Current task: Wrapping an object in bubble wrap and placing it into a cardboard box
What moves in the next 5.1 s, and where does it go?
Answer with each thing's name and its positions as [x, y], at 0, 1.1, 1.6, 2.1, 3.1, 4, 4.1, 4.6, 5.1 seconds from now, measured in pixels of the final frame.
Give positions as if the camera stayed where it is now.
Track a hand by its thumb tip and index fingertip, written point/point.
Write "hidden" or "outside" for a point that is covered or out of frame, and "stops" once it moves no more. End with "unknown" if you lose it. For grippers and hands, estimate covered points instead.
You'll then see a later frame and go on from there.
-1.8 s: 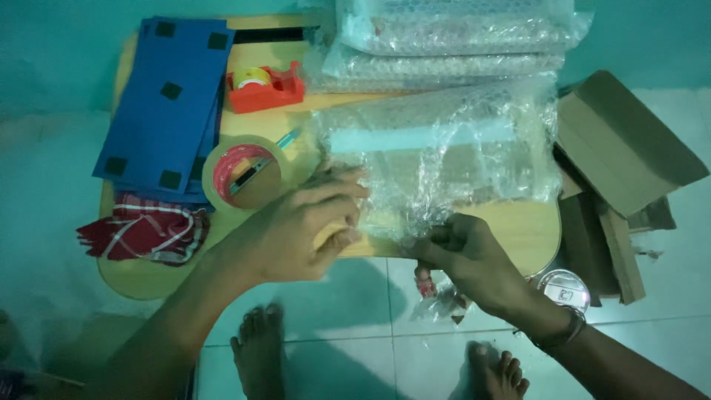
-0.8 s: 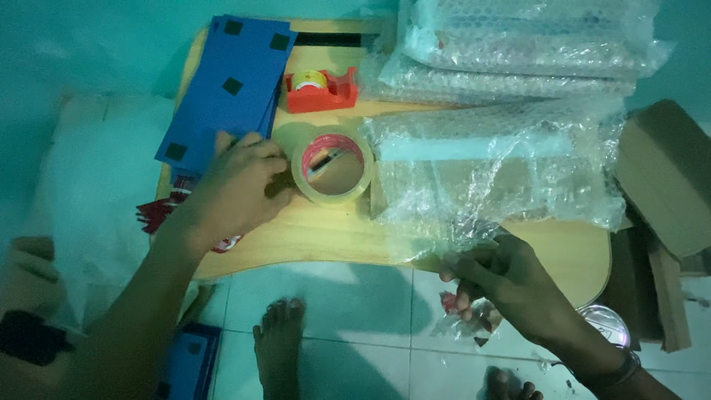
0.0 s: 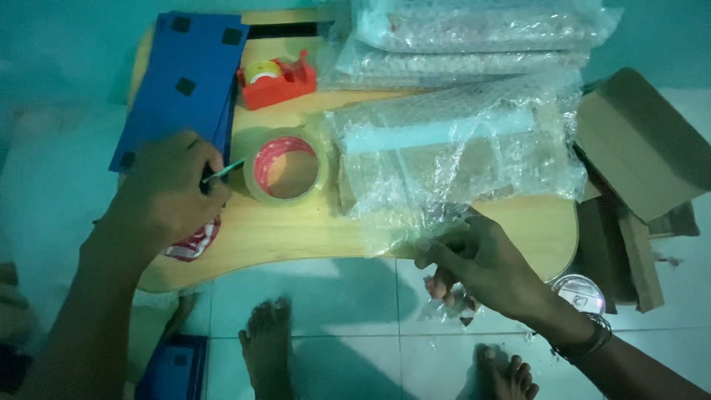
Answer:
green utility knife: [222, 173] [365, 257] [399, 250] [398, 248] [397, 248] [398, 238] [397, 238] [383, 243] [352, 231]
left hand: [217, 187]/[214, 164] [315, 293]/[336, 260] [357, 272]/[372, 241] [359, 269]/[368, 244] [357, 267]/[369, 241] [360, 257]/[368, 234] [360, 257]/[366, 234] [344, 259]/[351, 239] [342, 252]/[328, 220]
right hand: [429, 251]/[429, 262] [446, 255]/[428, 229] [449, 260]/[426, 219] [443, 243]/[425, 220] [445, 247]/[422, 217] [447, 243]/[421, 215] [446, 244]/[422, 216] [447, 244]/[424, 217] [422, 256]/[451, 225]

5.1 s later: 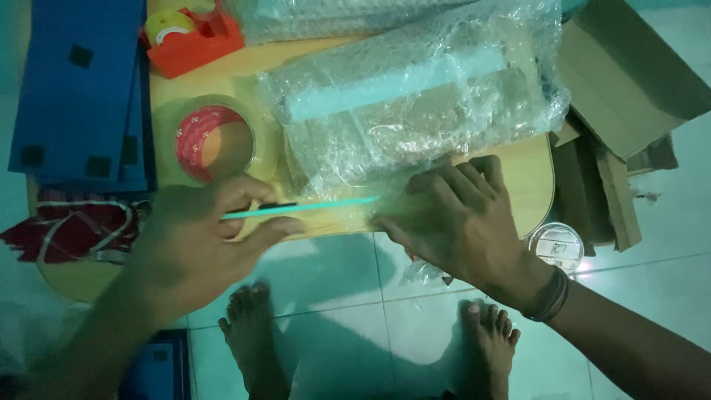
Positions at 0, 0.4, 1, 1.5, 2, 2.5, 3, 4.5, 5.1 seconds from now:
bubble-wrapped cardboard package with white strip: [409, 100] [409, 100] [409, 100] [409, 100] [409, 100] [402, 101] [400, 108] [417, 110] [419, 121]
green utility knife: [300, 208] [401, 162] [438, 203] [413, 170] [404, 173] [387, 197] [370, 138] [335, 186] [304, 221]
left hand: [291, 234]/[274, 198] [388, 238]/[377, 188] [387, 209]/[411, 186] [388, 187]/[389, 168] [377, 194]/[378, 174] [357, 213]/[368, 188] [346, 169]/[350, 145] [318, 207]/[318, 174] [269, 231]/[262, 218]
right hand: [382, 227]/[412, 190] [407, 228]/[413, 200] [427, 232]/[453, 238] [458, 257]/[455, 246] [448, 288]/[446, 264] [484, 131]/[499, 113] [525, 111]/[541, 81] [496, 174]/[506, 158] [498, 196]/[496, 170]

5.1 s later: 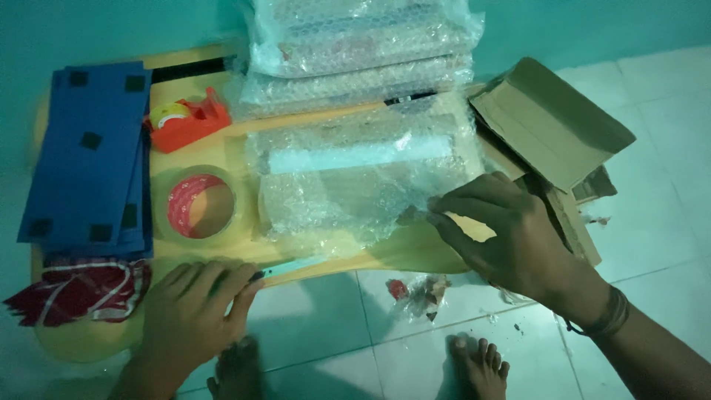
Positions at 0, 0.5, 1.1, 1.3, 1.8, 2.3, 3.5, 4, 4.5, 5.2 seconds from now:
bubble-wrapped cardboard package with white strip: [364, 172] [365, 172] [367, 168] [369, 168] [370, 165] [372, 168] [373, 169] [373, 167] stops
green utility knife: [283, 268] [256, 265] stops
left hand: [252, 281]/[245, 269] [314, 287]/[316, 269] [406, 209]/[403, 217] [407, 214]/[402, 225] [428, 230]/[428, 210] [419, 223]/[422, 221] [418, 246]/[418, 251] [417, 257]/[415, 253] [438, 327]/[452, 316] [385, 284]/[388, 277]
right hand: [441, 225]/[435, 204] [425, 252]/[419, 230] [425, 241]/[425, 227] [432, 234]/[432, 226] [448, 241]/[443, 219] [438, 249]/[453, 208] [416, 231]/[416, 213] [417, 237]/[397, 218] [422, 206]/[409, 196] [407, 290]/[389, 268]

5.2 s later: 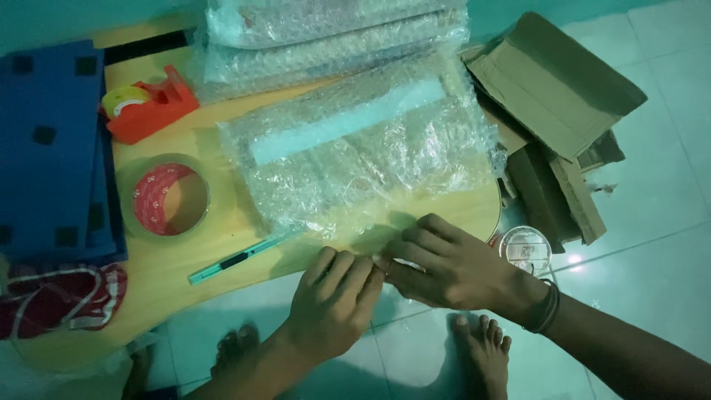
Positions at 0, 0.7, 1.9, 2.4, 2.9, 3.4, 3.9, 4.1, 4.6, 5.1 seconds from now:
bubble-wrapped cardboard package with white strip: [358, 144] [358, 144] [353, 154] [351, 155] [359, 157] [347, 167] [347, 176] [345, 177] [349, 177] [354, 180]
left hand: [376, 274]/[378, 267] [359, 296]/[354, 289] [322, 255]/[321, 245] [305, 224]/[305, 200] [304, 216]/[301, 222] [273, 223]/[280, 206] [248, 219]/[249, 203] [223, 228]/[240, 214] [222, 186]/[232, 185] [230, 223]/[246, 195]
right hand: [399, 280]/[380, 257] [392, 266]/[386, 251] [459, 210]/[441, 186] [442, 212]/[430, 182] [440, 224]/[434, 202] [474, 205]/[455, 182] [446, 215]/[460, 176] [447, 208]/[443, 169] [451, 209]/[474, 183] [457, 209]/[479, 183]

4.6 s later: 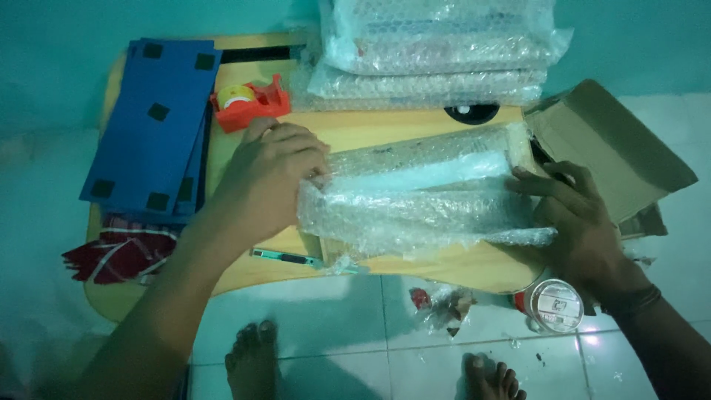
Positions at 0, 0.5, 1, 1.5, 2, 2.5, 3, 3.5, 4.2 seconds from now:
bubble-wrapped cardboard package with white strip: [420, 194] [420, 198] [426, 192] [437, 192] [435, 188] [432, 183] stops
left hand: [310, 183]/[321, 183] [306, 217]/[326, 194] [354, 268]/[379, 208] [347, 222]/[357, 222] [353, 224]/[360, 217] [359, 221]/[363, 216] [345, 268]/[395, 225] [502, 216]/[525, 209] [518, 214]/[520, 214]
right hand: [504, 242]/[532, 221] [507, 243]/[535, 222] [514, 237]/[533, 216] [528, 270]/[531, 242] [528, 261]/[519, 235] [517, 252]/[524, 228] [522, 242]/[522, 219] [535, 237]/[527, 218] [545, 232]/[525, 219]

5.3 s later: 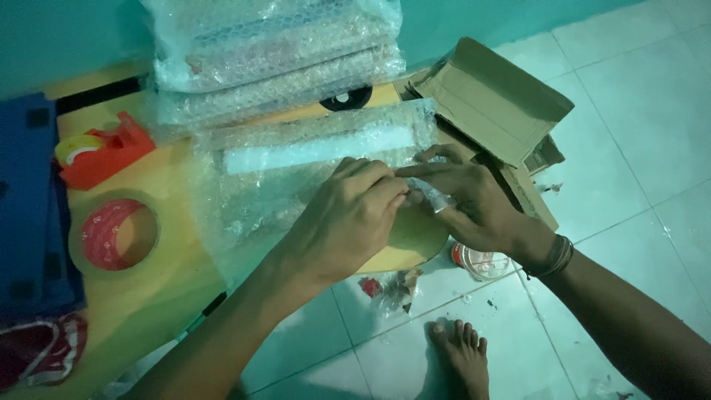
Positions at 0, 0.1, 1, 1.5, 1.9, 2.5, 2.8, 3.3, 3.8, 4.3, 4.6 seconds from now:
left hand: [400, 199]/[407, 191] [398, 200]/[401, 193] [396, 213]/[401, 197] [396, 192]/[392, 195] [378, 217]/[377, 209] [386, 253]/[385, 247] [381, 246]/[380, 255] [390, 244]/[388, 243] [385, 246]/[384, 249] [394, 238]/[381, 248] [381, 241]/[378, 251]
right hand: [429, 211]/[403, 198] [428, 214]/[402, 195] [422, 214]/[404, 189] [406, 228]/[402, 194] [403, 231]/[402, 197] [412, 245]/[406, 235] [412, 255]/[402, 244] [410, 247]/[404, 244] [411, 259]/[407, 247] [411, 255]/[412, 252] [405, 252]/[409, 247]

